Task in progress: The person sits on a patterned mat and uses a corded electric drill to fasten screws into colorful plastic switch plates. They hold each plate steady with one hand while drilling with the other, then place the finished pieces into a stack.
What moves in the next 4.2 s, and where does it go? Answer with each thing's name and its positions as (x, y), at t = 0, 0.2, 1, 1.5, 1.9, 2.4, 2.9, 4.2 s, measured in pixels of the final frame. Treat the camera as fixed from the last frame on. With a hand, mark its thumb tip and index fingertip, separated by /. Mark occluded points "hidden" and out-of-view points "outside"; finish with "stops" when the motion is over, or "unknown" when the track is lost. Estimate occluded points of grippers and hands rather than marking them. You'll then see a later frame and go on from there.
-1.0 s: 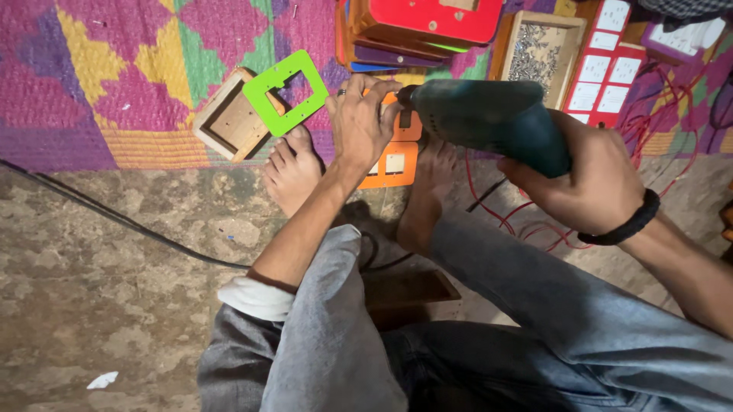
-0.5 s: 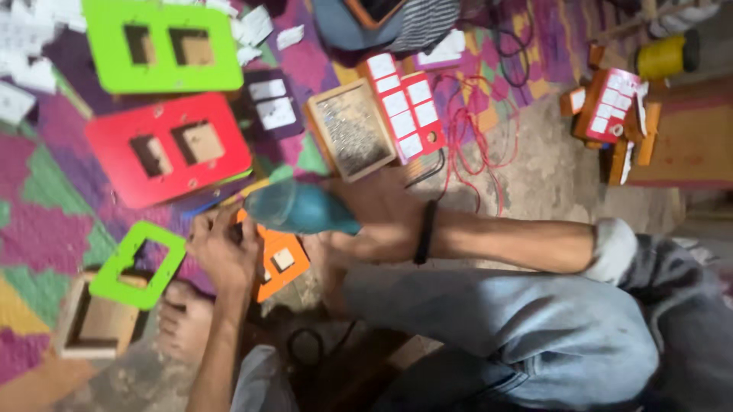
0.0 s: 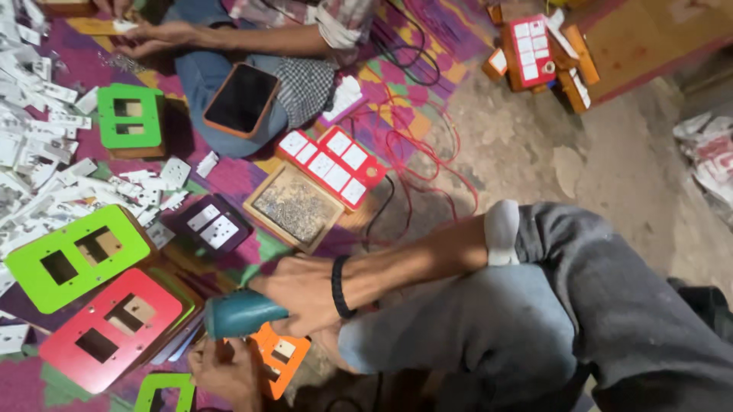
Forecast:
teal corded electric drill: (240, 314) (242, 309) (244, 296) (249, 292) (251, 285) (278, 319) (278, 327) (285, 322)
left hand: (236, 328)/(224, 328) (236, 322)/(214, 313) (227, 324)/(214, 319) (231, 320)/(218, 318) (234, 317)/(223, 314) (206, 350)/(198, 356) (262, 357)/(239, 348) (255, 346)/(248, 339)
right hand: (287, 323)/(276, 298) (286, 322)/(273, 294) (281, 310)/(276, 288) (284, 303)/(277, 279) (289, 295)/(286, 275) (313, 323)/(294, 312) (313, 333)/(288, 316) (319, 331)/(296, 312)

